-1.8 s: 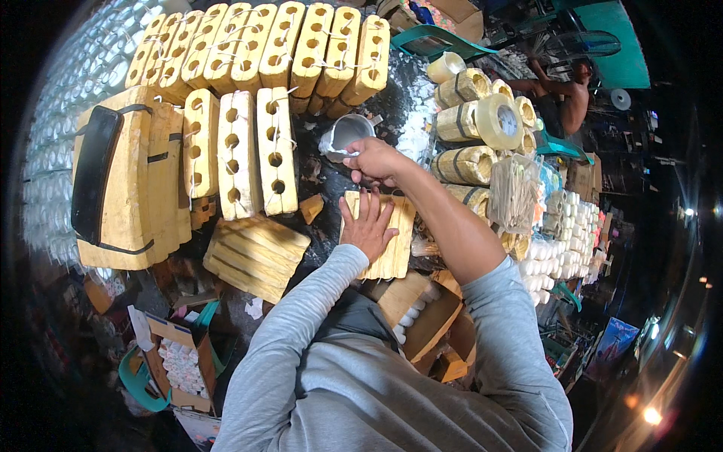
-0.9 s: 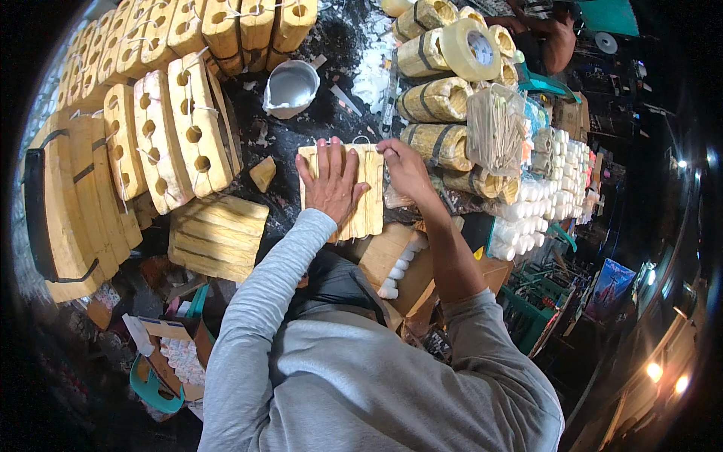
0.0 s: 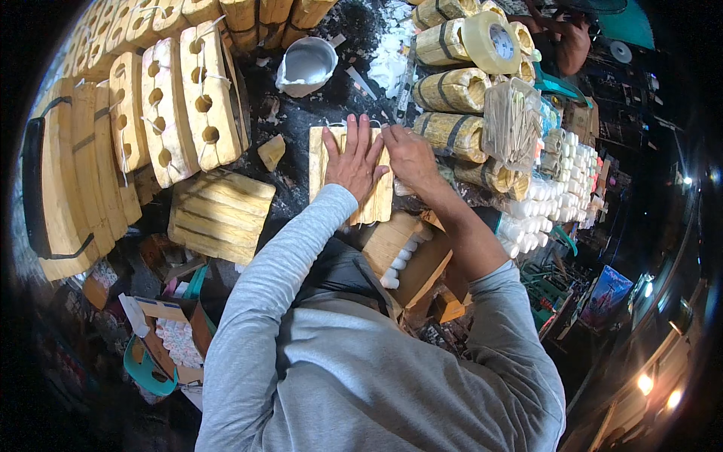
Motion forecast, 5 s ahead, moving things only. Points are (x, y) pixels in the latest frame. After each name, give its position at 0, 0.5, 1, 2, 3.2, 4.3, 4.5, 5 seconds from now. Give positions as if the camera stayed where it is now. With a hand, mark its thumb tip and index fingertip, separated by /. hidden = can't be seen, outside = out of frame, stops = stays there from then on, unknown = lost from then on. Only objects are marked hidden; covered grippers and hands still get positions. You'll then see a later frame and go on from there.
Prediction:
small metal pouring cup: (307, 64) (307, 64) (307, 64) (307, 64) (307, 64) (309, 67) (313, 67) (330, 84)
grooved yellow mold half with chipped corner: (221, 215) (221, 215) (221, 215) (383, 285) (353, 176) (352, 182) stops
left hand: (385, 168)/(378, 134) (384, 172)/(377, 137) (237, 254)/(235, 254) (326, 309)/(315, 279) (334, 203)/(308, 193) (287, 218)/(271, 194) (298, 204)/(283, 177) (315, 163)/(295, 141)
right hand: (388, 145)/(387, 135) (396, 140)/(394, 128) (324, 200)/(325, 181) (386, 259)/(342, 246) (362, 176)/(390, 172) (314, 108)/(330, 71) (333, 93)/(338, 62) (326, 123)/(328, 104)

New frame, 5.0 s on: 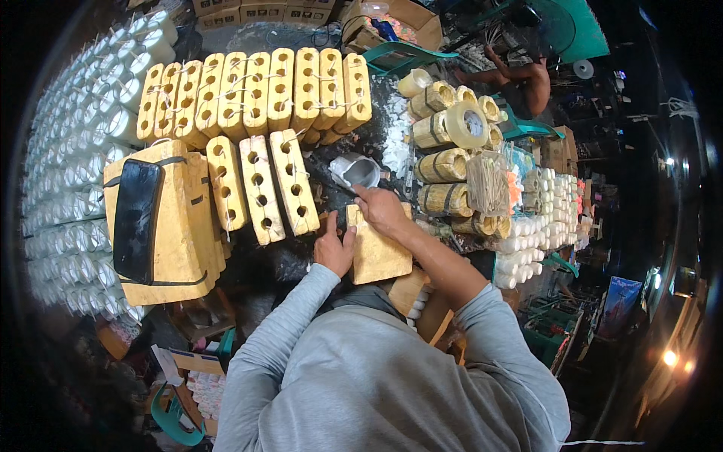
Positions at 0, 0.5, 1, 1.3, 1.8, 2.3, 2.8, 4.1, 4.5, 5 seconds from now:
small metal pouring cup: (357, 172) (349, 165) (357, 153) stops
metal knife: (409, 177) (409, 177) (409, 177) (409, 177) (409, 177) (408, 170) (406, 163) (364, 160) (398, 166) (399, 206)
left hand: (353, 231)/(335, 215) (328, 267)/(314, 251) (324, 276)/(309, 261) (325, 275)/(309, 261) (333, 267)/(319, 253) (358, 167)/(336, 155) (356, 185)/(337, 167) (340, 244)/(329, 217) (326, 250)/(312, 237) (346, 253)/(328, 245)
right hand: (357, 202)/(356, 187) (373, 174)/(375, 164) (346, 204)/(344, 197) (330, 201)/(328, 197) (341, 196)/(342, 182) (411, 145)/(419, 148) (404, 177)/(414, 171) (380, 159)/(379, 156) (413, 185)/(410, 166) (417, 210)/(407, 201)

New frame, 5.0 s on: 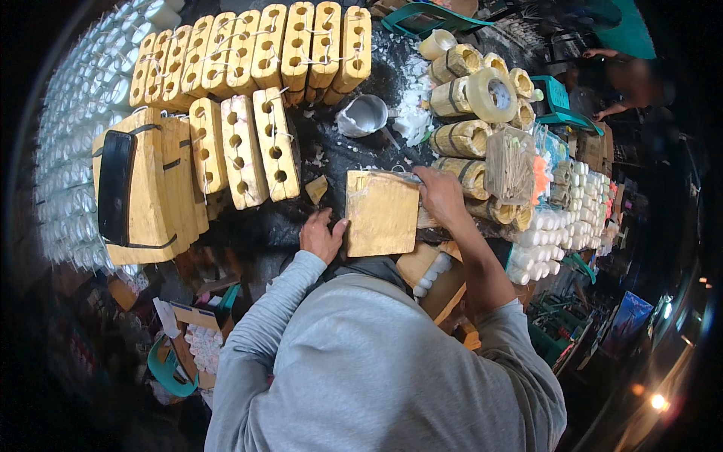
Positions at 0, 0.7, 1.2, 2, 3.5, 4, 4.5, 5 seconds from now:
small yellow mold fragment: (316, 189) (316, 189) (316, 189) (316, 189) (327, 236) (304, 243) (289, 254) (284, 268)
metal knife: (404, 177) (389, 163) (383, 159) (388, 161) (400, 155) (400, 155) (394, 148) (400, 164)
left hand: (344, 222)/(328, 211) (354, 220)/(346, 206) (355, 220)/(346, 206) (357, 220)/(347, 207) (333, 248)/(321, 220) (306, 253)/(294, 231) (286, 257)/(283, 240) (270, 277)/(275, 242)
right hand: (426, 184)/(416, 172) (410, 161)/(396, 154) (402, 156)/(390, 149) (406, 158)/(398, 151) (340, 240)/(329, 222) (319, 251)/(302, 234) (405, 146)/(403, 139) (415, 167)/(409, 156)

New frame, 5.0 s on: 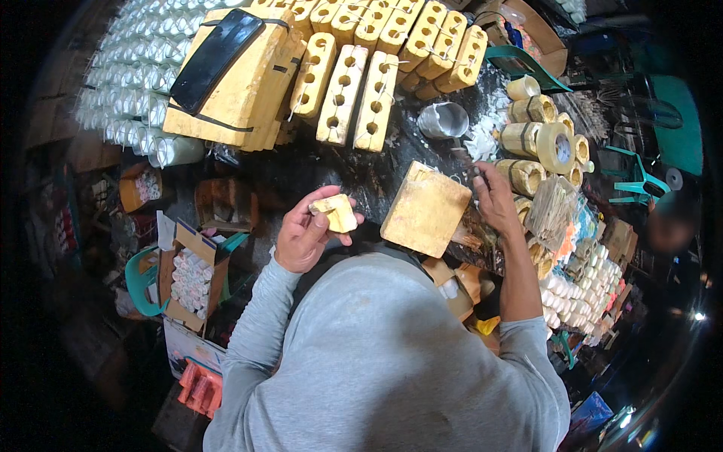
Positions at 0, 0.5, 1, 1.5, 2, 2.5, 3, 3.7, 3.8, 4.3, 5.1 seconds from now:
small yellow mold fragment: (334, 212) (344, 219) (315, 216) (291, 214) (299, 224) (286, 215) (307, 217) (317, 228) (315, 227) (300, 230) (303, 233)
metal knife: (470, 168) (367, 215) (354, 228) (322, 251) (310, 209) (301, 247) (322, 206) (320, 246) (318, 248) (304, 241) (292, 244)
left hand: (322, 212)/(336, 186) (322, 211)/(348, 196) (292, 205)/(320, 191) (268, 210)/(294, 194) (274, 216)/(300, 200) (258, 209)/(285, 190) (308, 233)/(306, 198) (321, 254)/(315, 216) (321, 252)/(313, 216) (308, 253)/(300, 222) (308, 248)/(308, 224)
right hand: (478, 178)/(474, 167) (368, 222)/(388, 226) (358, 232)/(388, 238) (335, 245)/(371, 241) (327, 212)/(365, 214) (319, 235)/(354, 229) (342, 202)/(365, 205) (355, 246)/(337, 227) (357, 249)/(334, 227) (338, 245)/(320, 223) (328, 247)/(312, 226)

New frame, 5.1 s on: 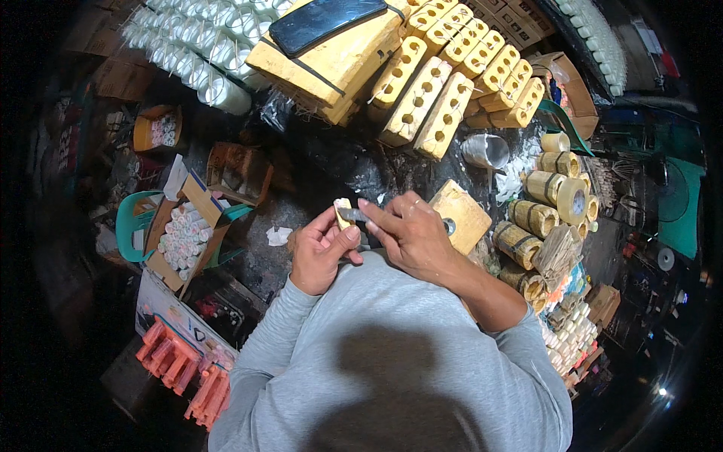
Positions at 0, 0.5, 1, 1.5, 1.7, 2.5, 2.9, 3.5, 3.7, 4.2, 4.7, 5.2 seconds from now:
metal knife: (357, 215) (362, 215) (365, 214) (369, 211) (367, 219) (369, 215) (363, 225) (363, 180) (360, 183) (357, 223) (361, 211) (357, 221)
left hand: (354, 227)/(353, 206) (360, 232)/(357, 206) (358, 225)/(348, 200) (362, 227)/(354, 201) (361, 228)/(353, 202) (352, 235)/(341, 193) (361, 237)/(354, 197) (343, 241)/(335, 190) (336, 240)/(329, 194) (334, 210)/(349, 195) (321, 203)/(336, 192) (317, 208)/(332, 199)
right hand: (374, 232)/(365, 207) (377, 224)/(369, 201) (382, 228)/(374, 205) (385, 223)/(377, 201) (383, 226)/(375, 202) (383, 220)/(381, 222) (374, 217)/(384, 238) (368, 184)/(376, 193) (373, 190)/(375, 201) (366, 222)/(372, 228) (368, 216)/(385, 214) (363, 225)/(376, 224)

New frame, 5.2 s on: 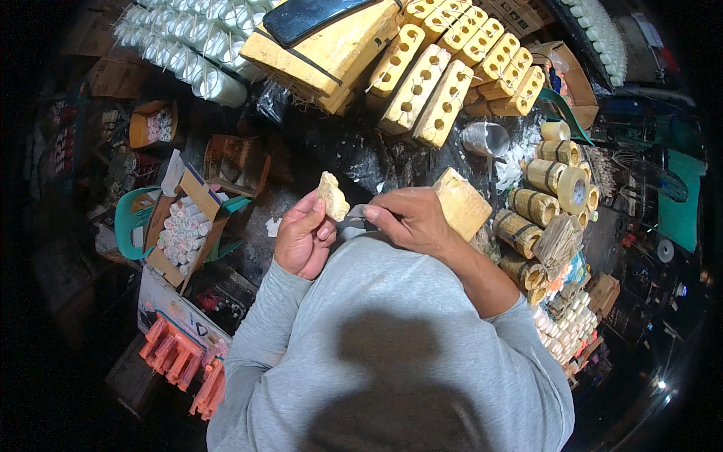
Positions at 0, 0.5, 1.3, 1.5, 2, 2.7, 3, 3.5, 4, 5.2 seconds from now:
small yellow mold fragment: (332, 197) (319, 187) (407, 196) (449, 179) stops
metal knife: (357, 211) (359, 178) (379, 157) (379, 157) (379, 157) (379, 157) hidden hidden hidden hidden
left hand: (316, 199)/(331, 189) (316, 192)/(309, 167) (395, 204)/(396, 190) (435, 182)/(435, 171) (440, 177)/(440, 173) (443, 184)/(434, 175) (437, 188)/(426, 183) (433, 190)/(424, 184) (426, 185)/(431, 165) (415, 171)/(404, 169)
right hand: (362, 216)/(376, 214) (365, 188)/(378, 193) (405, 203)/(406, 188) (451, 178)/(452, 169) (451, 176)/(450, 168) (453, 181)/(455, 180) (450, 186)/(457, 179) (444, 190)/(456, 180) (434, 203)/(459, 183) (436, 223)/(454, 230)

